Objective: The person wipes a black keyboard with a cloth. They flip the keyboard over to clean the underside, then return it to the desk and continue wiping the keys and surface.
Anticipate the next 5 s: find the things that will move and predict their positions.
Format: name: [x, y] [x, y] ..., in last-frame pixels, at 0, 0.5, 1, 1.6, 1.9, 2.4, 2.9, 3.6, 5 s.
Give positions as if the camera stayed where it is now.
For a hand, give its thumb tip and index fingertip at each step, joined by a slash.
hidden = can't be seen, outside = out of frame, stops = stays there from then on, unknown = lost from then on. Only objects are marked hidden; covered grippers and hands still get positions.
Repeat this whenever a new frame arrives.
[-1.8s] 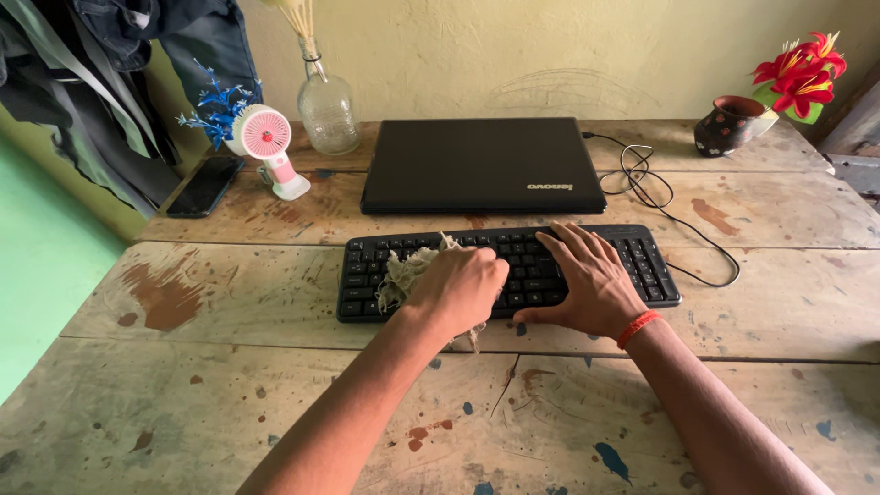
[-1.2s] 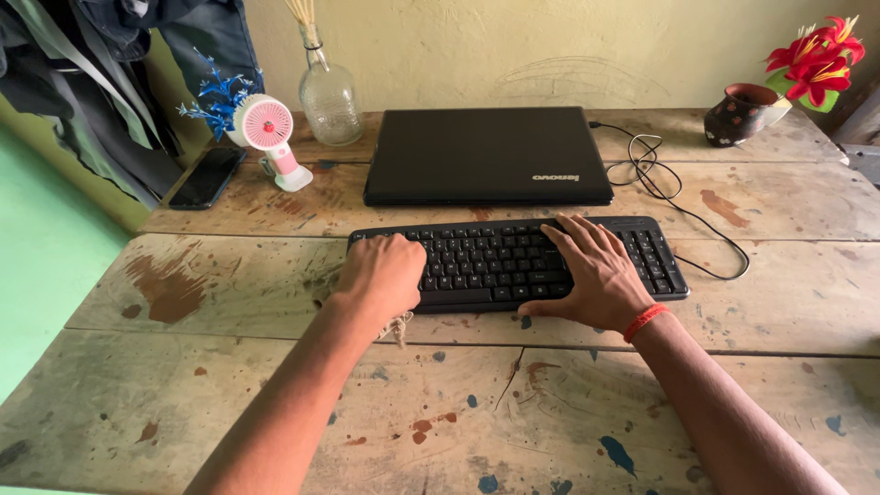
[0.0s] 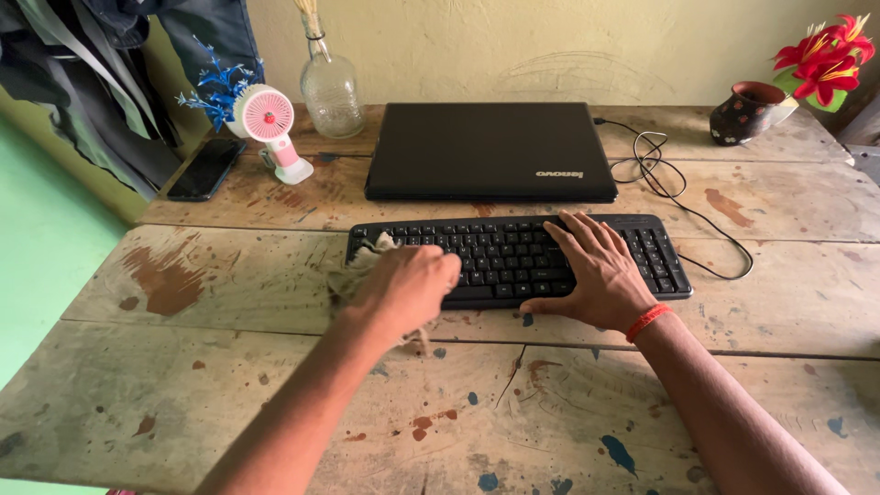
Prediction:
frayed beige cloth: [375, 285] [421, 282] [360, 295] [377, 291] [411, 295] [392, 296] [396, 298] [389, 294] [281, 312]
left hand: [427, 281]/[437, 280] [481, 271]/[490, 276] [388, 277]/[397, 282] [436, 286]/[447, 288] [493, 284]/[496, 284] [449, 278]/[452, 287] [452, 285]/[461, 285] [449, 283]/[460, 284] [313, 282]/[321, 269]

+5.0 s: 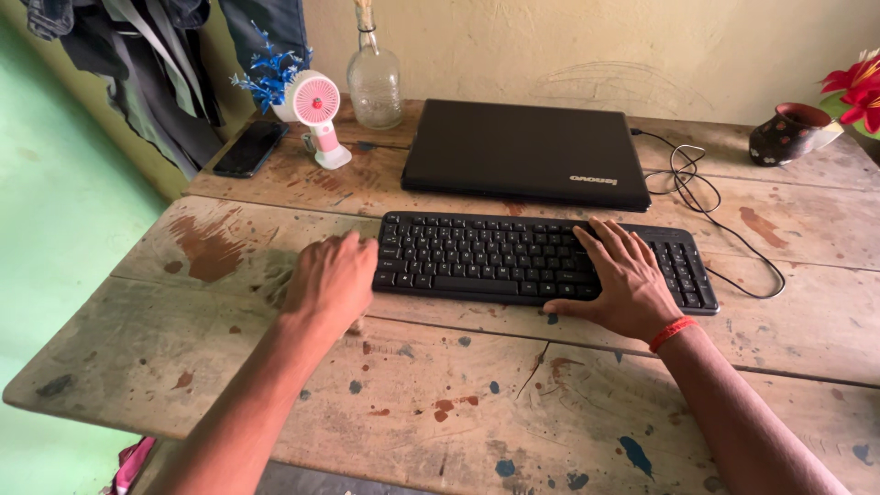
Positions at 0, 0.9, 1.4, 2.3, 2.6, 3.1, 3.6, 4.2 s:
frayed beige cloth: [314, 290] [366, 293] [373, 293] [381, 287] [365, 283] [365, 285] [365, 289] [374, 286]
left hand: [346, 264]/[355, 252] [395, 262]/[402, 262] [398, 265]/[404, 259] [428, 263]/[435, 263] [406, 274]/[413, 257] [400, 268]/[406, 259] [386, 257]/[395, 256] [397, 260]/[406, 251]

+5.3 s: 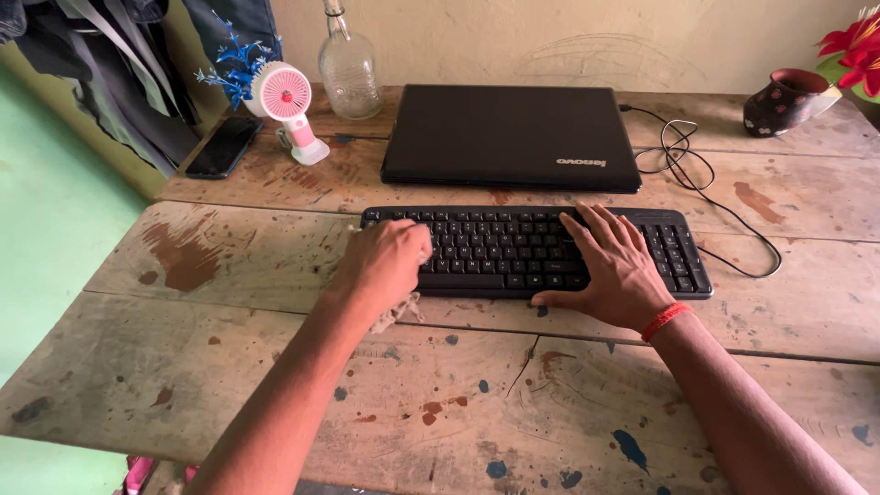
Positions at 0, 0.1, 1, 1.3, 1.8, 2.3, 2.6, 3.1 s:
frayed beige cloth: [373, 281] [360, 278] [387, 269] [421, 264] [455, 261] [479, 258] [447, 251] [465, 245]
left hand: [402, 253]/[411, 252] [391, 255]/[400, 250] [434, 253]/[442, 249] [482, 251]/[495, 253] [512, 252]/[521, 248] [541, 236]/[549, 244] [505, 222]/[508, 224] [526, 230]/[531, 236]
right hand: [536, 304]/[568, 212] [537, 305]/[569, 213] [536, 304]/[569, 212] [536, 305]/[570, 212] [543, 302]/[570, 210] [553, 302]/[574, 210] [558, 306]/[580, 210] [561, 307]/[580, 212]

